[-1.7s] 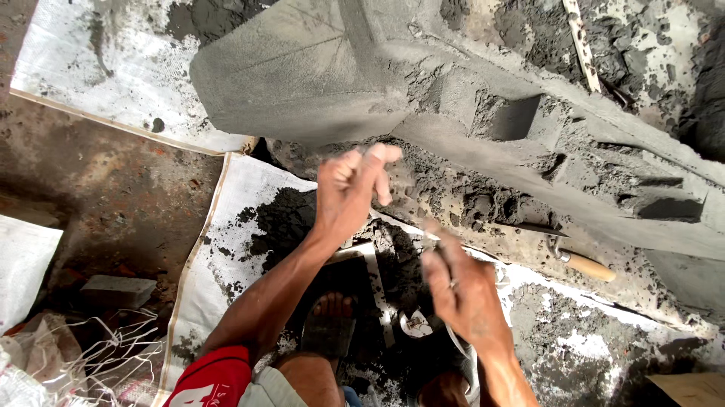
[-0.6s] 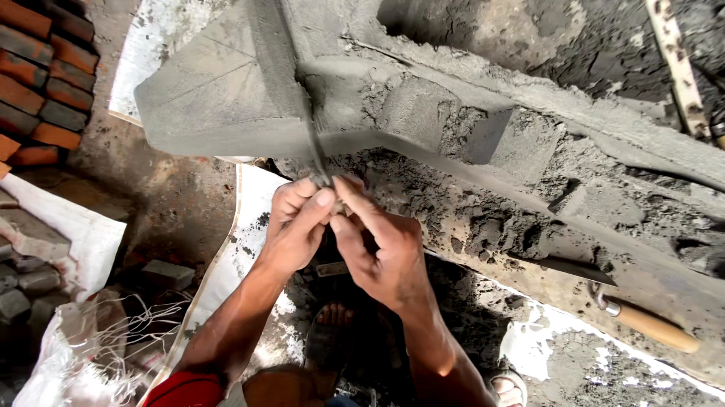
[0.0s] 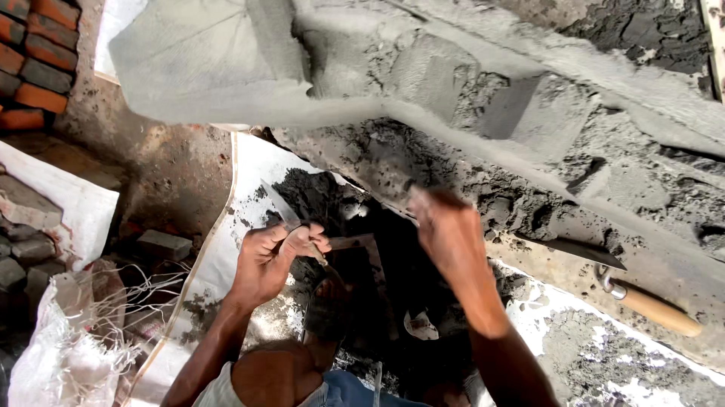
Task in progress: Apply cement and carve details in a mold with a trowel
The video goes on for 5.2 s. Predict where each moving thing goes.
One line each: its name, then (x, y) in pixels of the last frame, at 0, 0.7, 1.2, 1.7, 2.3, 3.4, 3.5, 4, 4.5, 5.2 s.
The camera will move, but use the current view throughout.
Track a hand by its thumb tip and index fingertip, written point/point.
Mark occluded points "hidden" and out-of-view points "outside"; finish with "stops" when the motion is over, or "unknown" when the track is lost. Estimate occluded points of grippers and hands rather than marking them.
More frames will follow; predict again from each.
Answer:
thin double-ended metal carving knife: (310, 245) (239, 312) (240, 302) (244, 296) (244, 297) (355, 236) (342, 193) (319, 158) (342, 170) (330, 161)
left hand: (305, 239)/(322, 235) (238, 300)/(253, 297) (242, 299)/(258, 302) (247, 291)/(261, 296) (245, 296)/(260, 296) (247, 151)/(282, 155) (291, 155)/(320, 165) (312, 125)/(320, 167) (335, 141)/(345, 162) (333, 134)/(334, 169)
right hand: (409, 204)/(399, 197) (388, 139)/(374, 138) (281, 25)/(290, 9) (296, 24)/(284, 42) (300, 66)/(293, 14) (353, 271)/(343, 240) (348, 229)/(339, 186) (327, 176)/(318, 125) (353, 191)/(340, 148) (338, 183)/(326, 139)

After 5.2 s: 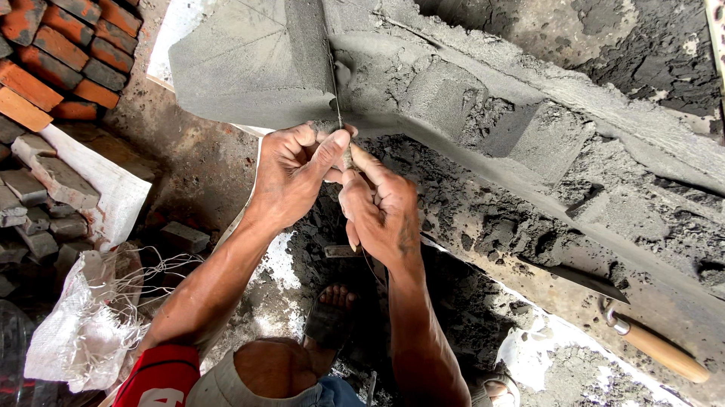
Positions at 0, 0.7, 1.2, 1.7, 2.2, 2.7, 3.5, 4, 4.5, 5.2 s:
thin double-ended metal carving knife: (347, 161) (346, 164) (332, 183) (345, 171) (347, 158) (352, 169) (363, 245) (351, 207) (291, 229) (303, 224)
left hand: (352, 135)/(349, 166) (351, 137)/(350, 168) (328, 161)/(348, 156) (344, 152)/(356, 167) (347, 136)/(351, 166) (361, 147)/(352, 180) (333, 154)/(368, 177) (343, 175)/(361, 173) (292, 235)/(305, 238) (309, 229)/(318, 240)
right hand: (352, 181)/(346, 143) (347, 183)/(342, 145) (344, 208)/(348, 162) (353, 192)/(353, 158) (354, 181)/(347, 146) (361, 194)/(354, 161) (355, 256)/(358, 221) (365, 210)/(363, 183) (363, 127)/(359, 57) (365, 125)/(351, 49)

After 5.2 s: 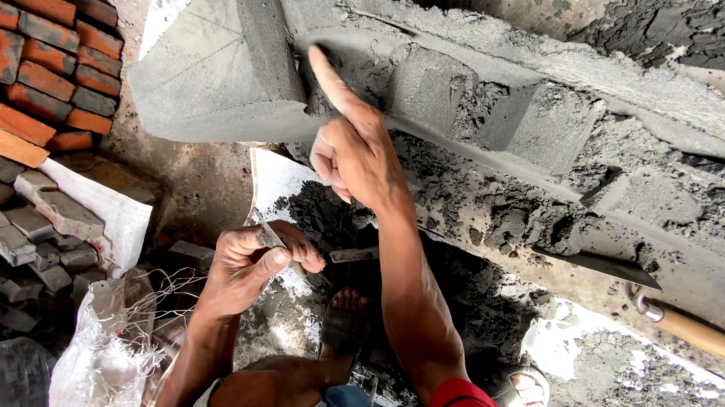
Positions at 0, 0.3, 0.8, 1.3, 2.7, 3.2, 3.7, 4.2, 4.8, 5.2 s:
thin double-ended metal carving knife: (281, 249) (285, 253) (331, 251) (345, 206) (335, 170) (335, 196) (330, 172) (344, 172) (364, 172) (366, 196)
left hand: (286, 255)/(301, 262) (286, 256)/(304, 256) (325, 231)/(332, 232) (332, 188)/(350, 189) (332, 145)/(338, 174) (326, 169)/(343, 198) (318, 151)/(324, 187) (326, 147)/(338, 180) (347, 146)/(352, 180) (354, 156)/(366, 184)
right hand: (334, 134)/(308, 51) (333, 126)/(312, 71) (331, 279)/(325, 259) (355, 221)/(349, 179) (331, 186)/(338, 151) (340, 212)/(341, 178) (336, 181)/(334, 153) (345, 175)/(343, 146) (364, 169)/(367, 144) (372, 201)/(381, 175)

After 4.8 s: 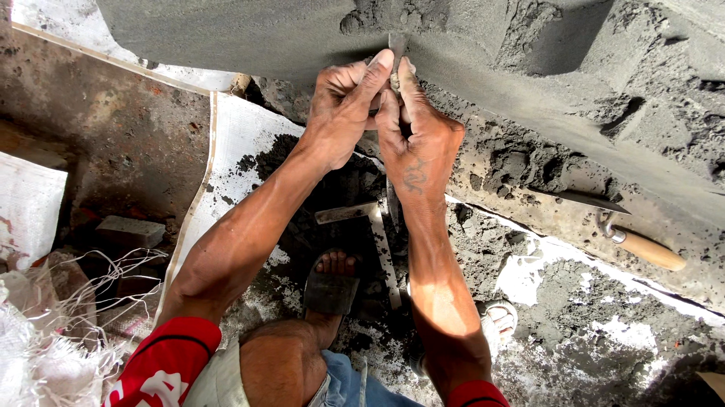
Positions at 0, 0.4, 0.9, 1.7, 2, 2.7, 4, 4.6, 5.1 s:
thin double-ended metal carving knife: (394, 96) (399, 122) (417, 126) (449, 196) (514, 120) outside (385, 66) (421, 122) (405, 87)
left hand: (387, 59)/(384, 104) (402, 67)/(405, 106) (427, 87)/(418, 131) (417, 186)/(432, 177) (387, 170)/(401, 185) (360, 194)/(372, 185) (377, 23)/(380, 80) (415, 83)/(435, 128) (405, 55)/(416, 91)
right hand: (386, 97)/(399, 63) (397, 132)/(411, 101) (412, 129)/(425, 90) (436, 204)/(453, 184) (488, 118)/(477, 127) outside (389, 58)/(378, 15) (430, 123)/(405, 72) (417, 93)/(403, 44)

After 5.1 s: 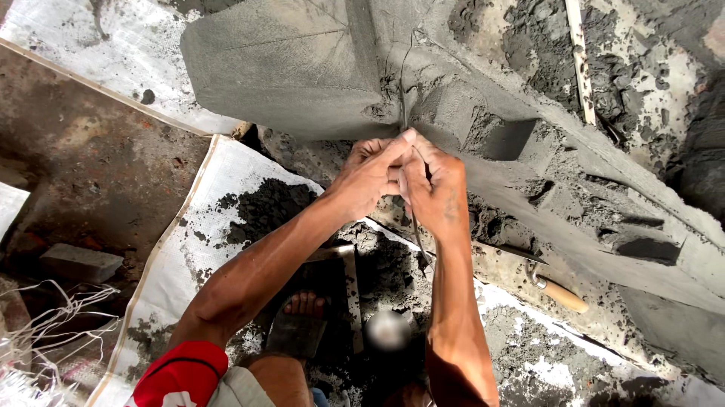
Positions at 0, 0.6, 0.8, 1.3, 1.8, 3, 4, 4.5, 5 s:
thin double-ended metal carving knife: (408, 158) (609, 104) (553, 38) (545, 36) (541, 39) (534, 56) (532, 64) (531, 67) (567, 104)
left hand: (411, 137)/(414, 162) (399, 240)/(408, 249) (391, 267)/(385, 276) (384, 268)/(389, 273) (383, 268)/(386, 276) (384, 270)/(385, 279) (380, 277)/(386, 282) stops
right hand: (416, 164)/(410, 130) (575, 92)/(534, 103) (499, 23)/(498, 26) (486, 33)/(487, 29) (472, 39)/(487, 45) (466, 50)/(479, 47) (465, 64)/(488, 66) (462, 63)/(489, 72) (501, 93)/(499, 93)

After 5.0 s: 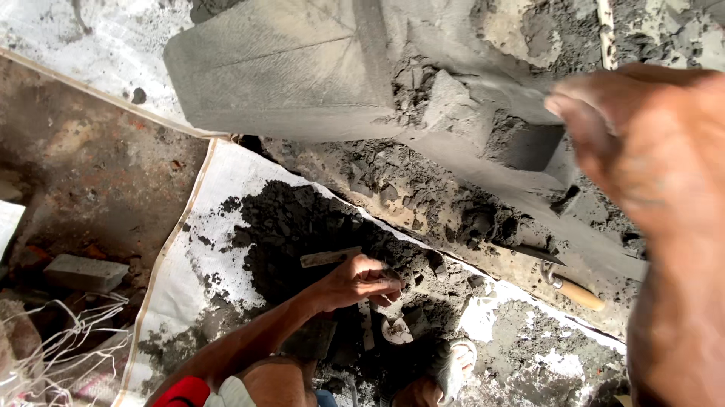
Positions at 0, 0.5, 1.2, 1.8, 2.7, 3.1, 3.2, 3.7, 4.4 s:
thin double-ended metal carving knife: (629, 111) (607, 96) (399, 271) (417, 252) (394, 176) (400, 181) (393, 179) (410, 186) (389, 205)
left hand: (397, 288)/(404, 288) (392, 290)/(399, 288) (406, 231)/(416, 235) (416, 188)/(414, 230) (399, 157)/(407, 171) (414, 165)/(419, 190) (408, 163)/(412, 187) (417, 169)/(416, 194) (414, 179)/(390, 224)
right hand: (546, 95)/(543, 95) (529, 90)/(565, 119) (413, 288)/(402, 277) (406, 266)/(415, 233) (405, 182)/(391, 155) (403, 186)/(388, 164) (400, 186)/(386, 164) (400, 207)/(402, 182) (389, 205)/(378, 181)

